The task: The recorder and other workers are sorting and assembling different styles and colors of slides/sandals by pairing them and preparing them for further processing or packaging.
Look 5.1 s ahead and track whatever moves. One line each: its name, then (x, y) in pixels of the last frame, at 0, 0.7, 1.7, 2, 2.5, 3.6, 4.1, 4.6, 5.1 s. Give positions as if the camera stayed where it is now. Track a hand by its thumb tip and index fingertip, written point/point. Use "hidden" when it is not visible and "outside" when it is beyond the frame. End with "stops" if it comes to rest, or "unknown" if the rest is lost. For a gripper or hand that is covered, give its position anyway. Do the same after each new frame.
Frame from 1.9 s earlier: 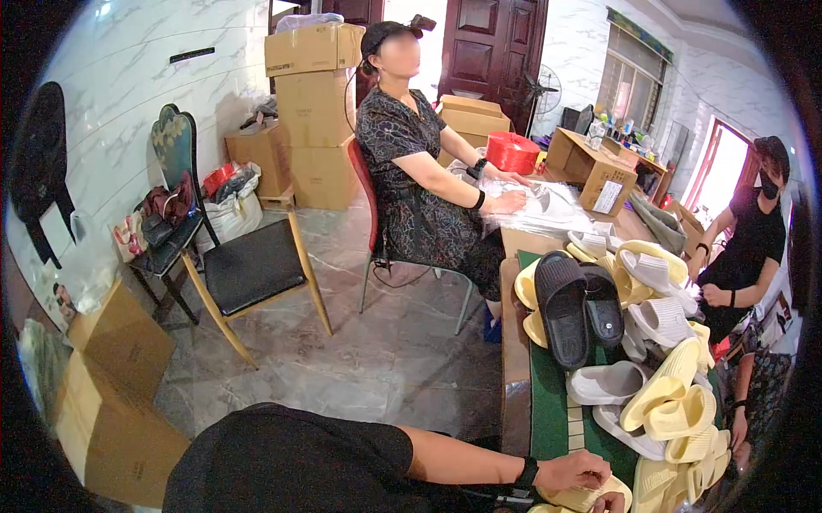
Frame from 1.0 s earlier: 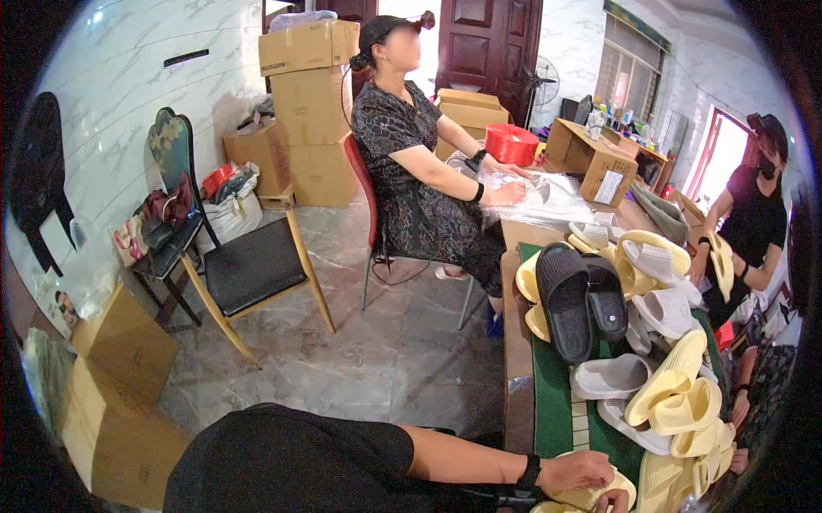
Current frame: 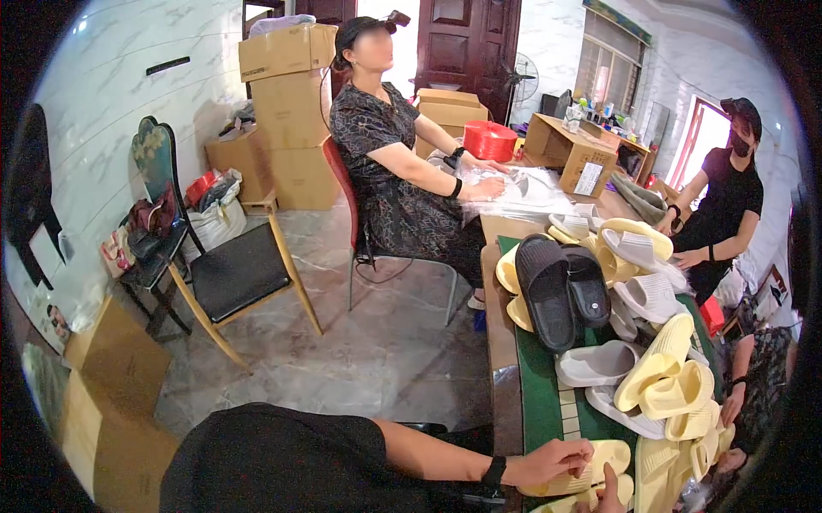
right hand: (585, 501)/(609, 468) (599, 480)/(603, 479) (593, 481)/(599, 481) stops

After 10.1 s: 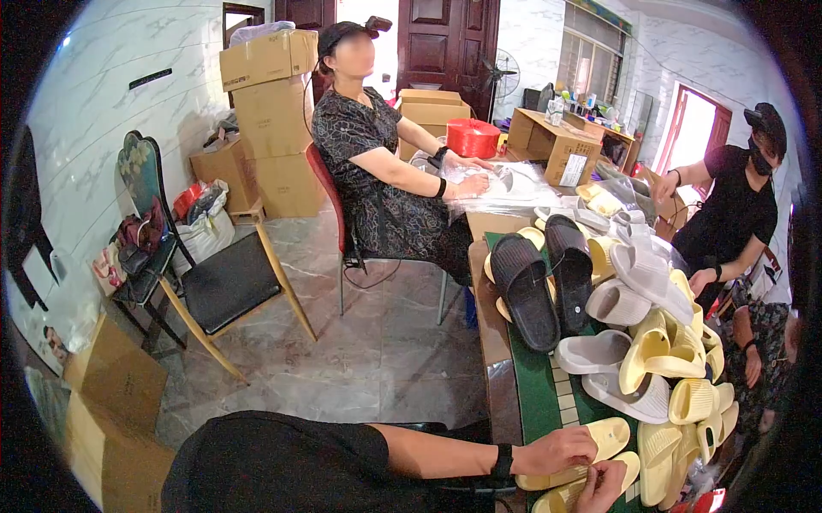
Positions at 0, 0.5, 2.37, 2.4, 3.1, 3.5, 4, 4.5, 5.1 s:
pair of pale yellow slides: (583, 472) (583, 472) (564, 467) (563, 467) (598, 342) (609, 231) (562, 223) stops
left hand: (582, 466)/(585, 460) (591, 447)/(590, 444) (558, 494)/(566, 468) (558, 494)/(566, 468) (611, 356)/(603, 332) (603, 248)/(611, 209) (536, 301)/(528, 247) (558, 291)/(547, 242) (558, 333)/(563, 281)
right hand: (596, 467)/(600, 469) (611, 471)/(618, 466) (620, 497)/(634, 482) (619, 499)/(634, 483) outside outside outside/(613, 509) outside outside

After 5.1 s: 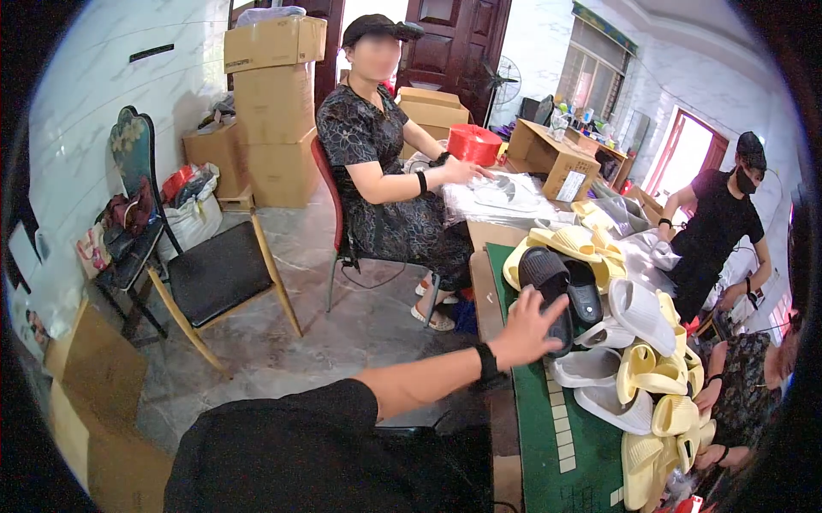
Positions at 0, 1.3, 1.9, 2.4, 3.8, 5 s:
left hand: (555, 345)/(564, 297) (238, 470)/(302, 506) (189, 468)/(208, 507) (414, 489)/(426, 489) (534, 476)/(551, 470) (544, 474)/(548, 472)
right hand: outside (515, 438)/(509, 452) outside unknown

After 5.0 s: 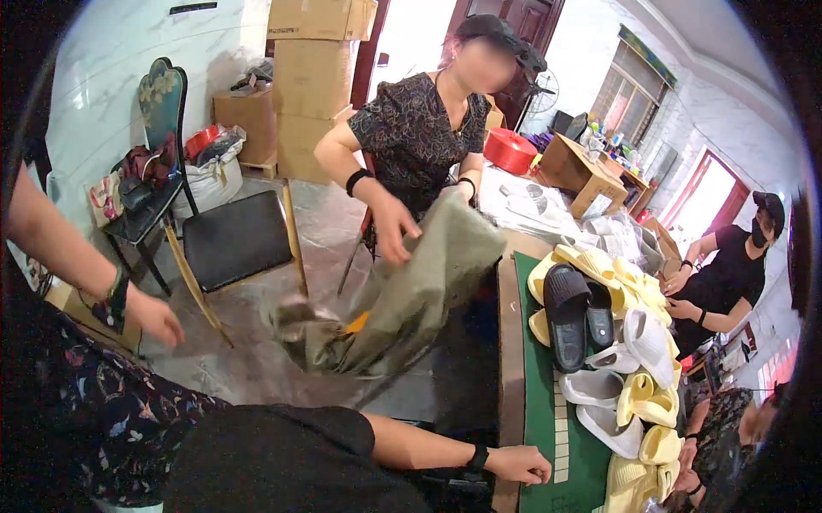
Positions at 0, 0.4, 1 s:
black slide sandal: hidden (590, 481) (564, 464)
left hand: (537, 482)/(541, 480) (558, 448)/(575, 429) (608, 426)/(627, 409)

